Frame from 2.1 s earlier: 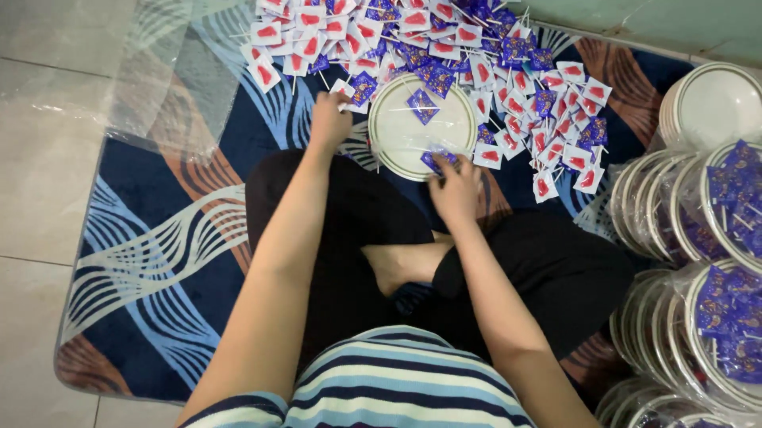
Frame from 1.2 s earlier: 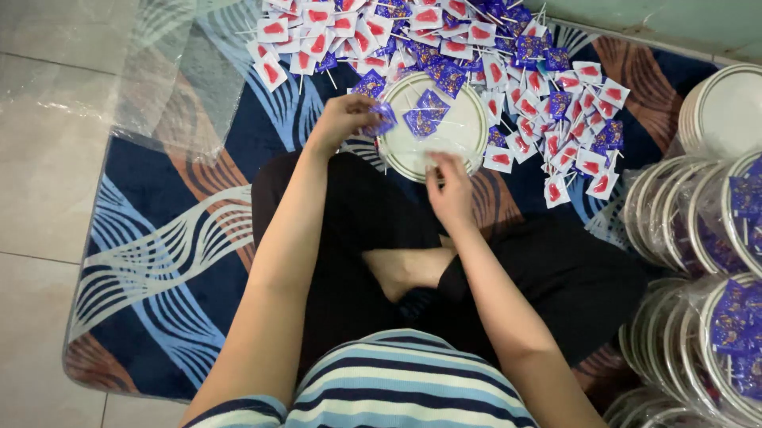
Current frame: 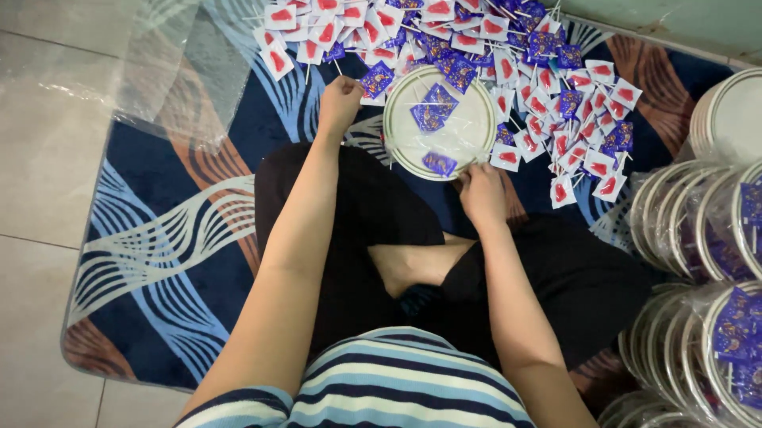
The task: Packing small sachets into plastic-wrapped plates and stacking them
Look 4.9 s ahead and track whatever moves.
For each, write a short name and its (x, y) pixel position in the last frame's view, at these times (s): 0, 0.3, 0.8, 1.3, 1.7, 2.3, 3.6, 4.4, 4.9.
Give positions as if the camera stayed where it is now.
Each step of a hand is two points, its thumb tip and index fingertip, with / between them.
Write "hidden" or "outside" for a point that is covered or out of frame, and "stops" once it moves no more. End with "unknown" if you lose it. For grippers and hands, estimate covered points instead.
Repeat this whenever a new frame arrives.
purple and white lollipop sachet: (439, 164) (428, 143) (413, 120) stops
purple and white lollipop sachet: (376, 80) (377, 78) (381, 89) (406, 135) (437, 169) (419, 146) stops
purple and white lollipop sachet: (373, 97) (373, 97) (373, 97) (373, 97) (373, 97) (374, 104) (446, 172) (456, 120) (456, 120)
left hand: (363, 90)/(363, 89) (360, 96)/(363, 74) (373, 97)/(373, 88) (408, 144)/(408, 124) (356, 94)/(363, 95) (363, 108)/(362, 102) (341, 82)/(340, 74) (356, 84)/(345, 50) (337, 83)/(337, 46)
right hand: (464, 177)/(468, 177) (424, 169)/(424, 156) (427, 169)/(421, 164) (433, 151)/(434, 126) (458, 177)/(456, 174) (438, 162)/(436, 154) (468, 192)/(468, 196) (435, 168)/(447, 152) (452, 174)/(453, 160)

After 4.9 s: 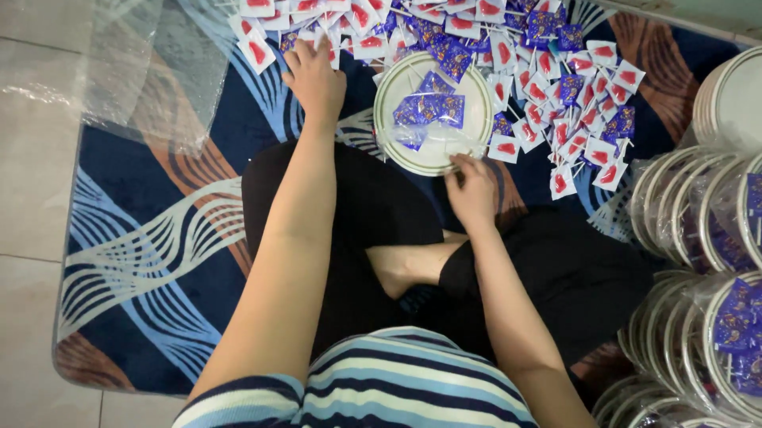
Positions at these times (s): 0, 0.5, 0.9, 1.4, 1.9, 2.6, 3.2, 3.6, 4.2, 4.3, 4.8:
purple and white lollipop sachet: hidden hidden (373, 99) (415, 152) (454, 155) (432, 115) hidden hidden hidden hidden hidden
purple and white lollipop sachet: (299, 48) (304, 52) (294, 62) (294, 62) (294, 62) (316, 70) (371, 122) (389, 137) (450, 154) (453, 150) hidden
purple and white lollipop sachet: hidden hidden (312, 41) (312, 41) (312, 41) (312, 41) (312, 41) (312, 41) (319, 45) (338, 54) (388, 78)
left hand: (323, 76)/(321, 35) (313, 76)/(315, 62) (356, 96)/(371, 87) (413, 137)/(412, 128) (332, 73)/(328, 65) (308, 87)/(315, 51) (376, 123)/(372, 116) (383, 117)/(382, 117) (326, 85)/(333, 76) (335, 77)/(335, 83) (385, 115)/(362, 62)
right hand: (449, 171)/(450, 157) (465, 167)/(461, 157) (468, 165)/(460, 156) (432, 170)/(430, 169) (454, 180)/(457, 182) (443, 153)/(443, 146) (416, 165)/(423, 145) (422, 156)/(422, 150) (467, 177)/(458, 176) (455, 180)/(446, 169) (451, 148)/(443, 146)

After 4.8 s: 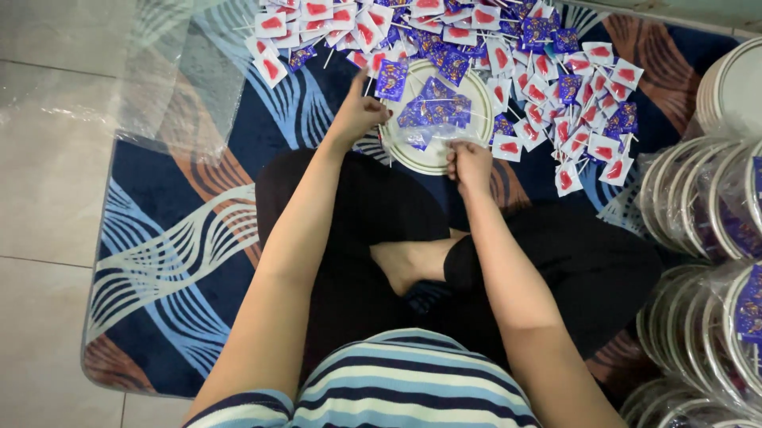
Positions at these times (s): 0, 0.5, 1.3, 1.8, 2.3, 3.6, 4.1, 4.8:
purple and white lollipop sachet: (391, 80) (400, 110) (469, 150) (441, 132) hidden hidden hidden hidden
purple and white lollipop sachet: (270, 68) (270, 68) (275, 64) (287, 61) (365, 120) (445, 160) (430, 144) (437, 147)
purple and white lollipop sachet: (377, 62) (377, 62) (377, 62) (377, 62) (377, 62) (377, 62) (380, 65) (455, 168)
left hand: (389, 115)/(366, 68) (426, 136)/(419, 124) (323, 88)/(304, 58) (311, 89)/(298, 63) (362, 128)/(365, 96) (366, 86)/(359, 75) (356, 94)/(362, 93) (423, 168)/(419, 166)
right hand: (455, 146)/(447, 144) (434, 146)/(437, 144) (479, 176)/(477, 176) (463, 141)/(465, 146) (524, 158)/(518, 147) (469, 161)/(463, 156) (440, 156)/(439, 139) (560, 129)/(558, 124)

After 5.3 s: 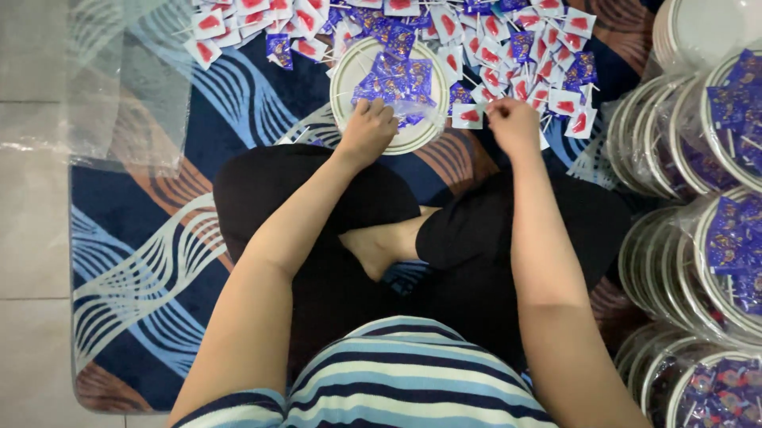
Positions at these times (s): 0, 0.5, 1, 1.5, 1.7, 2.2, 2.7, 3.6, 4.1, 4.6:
purple and white lollipop sachet: (408, 118) (390, 125) (390, 125) hidden hidden hidden hidden hidden hidden hidden
purple and white lollipop sachet: (468, 115) (465, 117) (431, 136) (398, 121) (393, 119) hidden hidden hidden hidden hidden
purple and white lollipop sachet: (279, 49) (279, 49) (261, 44) (279, 85) (287, 95) (355, 152) (379, 152) (353, 107) hidden hidden
purple and white lollipop sachet: (310, 49) (310, 49) (310, 49) (310, 49) (310, 49) (310, 49) (310, 49) (285, 55) (363, 115) (402, 127)
left hand: (394, 127)/(389, 125) (323, 92)/(317, 98) (304, 90)/(285, 54) (287, 96)/(279, 78) (297, 95)/(278, 80) (369, 136)/(371, 120) (327, 107)/(331, 83) (271, 74)/(275, 74) (336, 120)/(343, 113) (334, 99)/(332, 93)
right hand: (491, 110)/(485, 108) (479, 125)/(474, 116) (440, 138)/(437, 119) (394, 142)/(390, 125) (399, 142)/(401, 133) (397, 135)/(388, 114) (424, 140)/(421, 142) (401, 129)/(394, 123) (402, 125)/(403, 99) (410, 136)/(409, 125)

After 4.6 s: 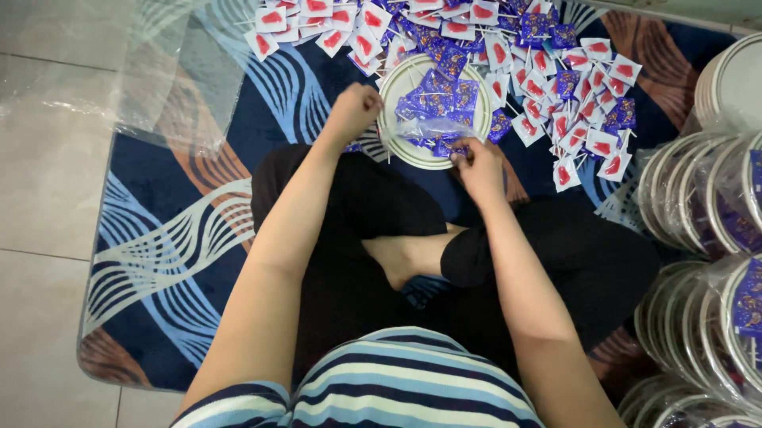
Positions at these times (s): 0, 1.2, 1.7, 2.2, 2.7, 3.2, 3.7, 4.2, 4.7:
purple and white lollipop sachet: (366, 62) (358, 83) (372, 104) (404, 132) (434, 157) (420, 141) (419, 144) hidden hidden
purple and white lollipop sachet: (363, 45) hidden (342, 79) (345, 80) (353, 81) (358, 91) (364, 95) (405, 135) (442, 161)
left hand: (384, 108)/(381, 103) (345, 89)/(351, 76) (367, 94)/(370, 89) (389, 118)/(391, 109) (344, 94)/(352, 83) (354, 90)/(353, 74) (367, 94)/(362, 88) (401, 128)/(395, 122) (344, 70)/(337, 49)
right hand: (453, 155)/(454, 145) (470, 148)/(466, 142) (446, 154)/(440, 146) (432, 157)/(430, 147) (448, 178)/(451, 178) (430, 136)/(447, 147) (444, 143)/(443, 134) (422, 161)/(426, 155) (466, 180)/(468, 190)

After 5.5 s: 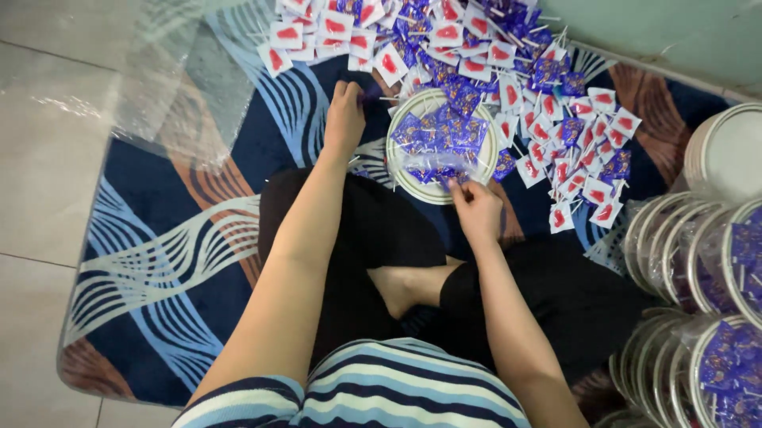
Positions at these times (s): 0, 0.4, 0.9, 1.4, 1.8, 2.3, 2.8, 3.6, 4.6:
purple and white lollipop sachet: (368, 93) (418, 167) (444, 184) (444, 180) (452, 179) (452, 179) (452, 179) hidden hidden
purple and white lollipop sachet: (531, 170) (531, 170) (531, 170) (531, 170) (531, 167) (511, 168) (461, 215) (470, 195) hidden
purple and white lollipop sachet: (391, 64) (391, 64) (391, 64) (391, 64) (391, 64) (354, 125) (363, 149) (360, 129) (426, 183)
left hand: (358, 105)/(360, 95) (411, 174)/(409, 162) (399, 151)/(402, 143) (376, 122)/(375, 106) (373, 97)/(381, 85) (365, 135)/(367, 134) (355, 151)/(349, 143) (359, 133)/(350, 118) (410, 176)/(409, 161)
right hand: (450, 185)/(459, 194) (463, 196)/(476, 166) (461, 199)/(463, 196) (455, 189)/(475, 193) (518, 184)/(534, 167) (514, 182)/(519, 182) (470, 218)/(470, 211) (478, 202)/(482, 194) (439, 189)/(441, 175)

